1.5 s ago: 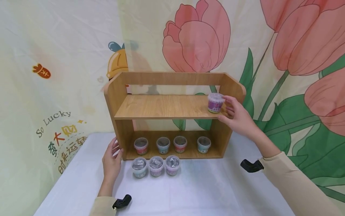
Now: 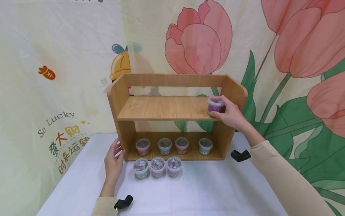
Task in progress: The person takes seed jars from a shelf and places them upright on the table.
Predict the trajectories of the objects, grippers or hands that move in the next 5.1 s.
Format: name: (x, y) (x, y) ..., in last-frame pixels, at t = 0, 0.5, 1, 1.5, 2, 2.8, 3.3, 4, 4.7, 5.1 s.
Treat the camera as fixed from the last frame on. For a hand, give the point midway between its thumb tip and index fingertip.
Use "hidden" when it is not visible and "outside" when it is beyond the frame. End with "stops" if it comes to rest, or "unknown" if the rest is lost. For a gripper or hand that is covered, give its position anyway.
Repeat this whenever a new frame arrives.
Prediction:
seed jar with purple label: (215, 106) (213, 107) (212, 107) (211, 109) (208, 111) (205, 116) (204, 122) (200, 133) (195, 146) (194, 149)
right hand: (211, 105) (209, 108) (207, 108) (206, 110) (204, 112) (200, 117) (199, 124) (195, 136) (190, 149) (190, 152)

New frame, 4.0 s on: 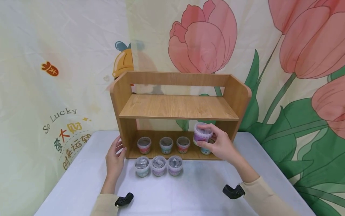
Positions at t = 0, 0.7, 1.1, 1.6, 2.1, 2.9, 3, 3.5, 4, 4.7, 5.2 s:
seed jar with purple label: (203, 133) (197, 146) (196, 148) (195, 153) (194, 158) (192, 165) stops
right hand: (197, 136) (192, 149) (192, 152) (190, 157) (189, 161) (187, 168) (187, 168) (187, 168) (187, 168) (188, 168) (190, 161)

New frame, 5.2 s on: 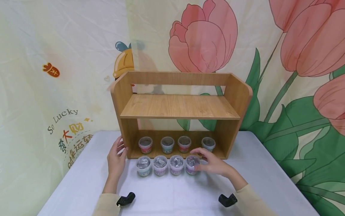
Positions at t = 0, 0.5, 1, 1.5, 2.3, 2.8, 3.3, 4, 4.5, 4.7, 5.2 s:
right hand: (191, 160) (181, 143) (164, 137) (153, 139) (141, 145) (141, 146) (141, 147) (141, 146) (140, 145) (139, 144) (139, 141)

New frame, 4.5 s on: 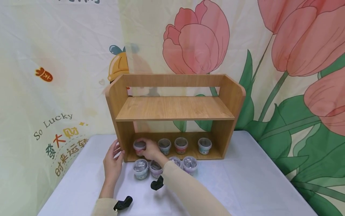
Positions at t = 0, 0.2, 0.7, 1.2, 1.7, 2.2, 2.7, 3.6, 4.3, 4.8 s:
seed jar with pink-red label: (140, 147) (139, 146) (140, 143) (145, 141) (158, 140) (175, 138) (185, 138) (198, 144) (203, 148) (207, 153)
right hand: (136, 148) (135, 147) (135, 144) (141, 142) (153, 141) (171, 139) (181, 139) (195, 145) (201, 151) (204, 155)

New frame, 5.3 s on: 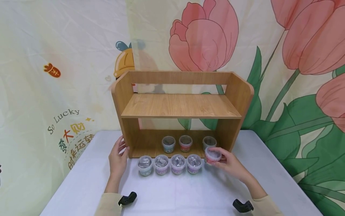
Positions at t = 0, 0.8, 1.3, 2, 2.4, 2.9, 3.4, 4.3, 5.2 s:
seed jar with pink-red label: (213, 155) (212, 161) stops
right hand: (210, 158) (208, 164) (208, 165) (208, 166) (208, 166) (212, 159) (198, 143) (169, 140) (163, 145)

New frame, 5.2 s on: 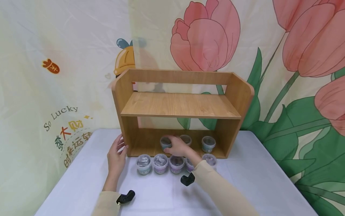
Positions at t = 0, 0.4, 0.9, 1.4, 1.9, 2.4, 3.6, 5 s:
seed jar with teal label: (166, 143) (165, 144) (164, 145) (164, 144) (167, 139) (180, 137) (214, 140) (229, 155)
right hand: (162, 144) (161, 146) (161, 146) (161, 146) (163, 140) (176, 137) (212, 143) (227, 157)

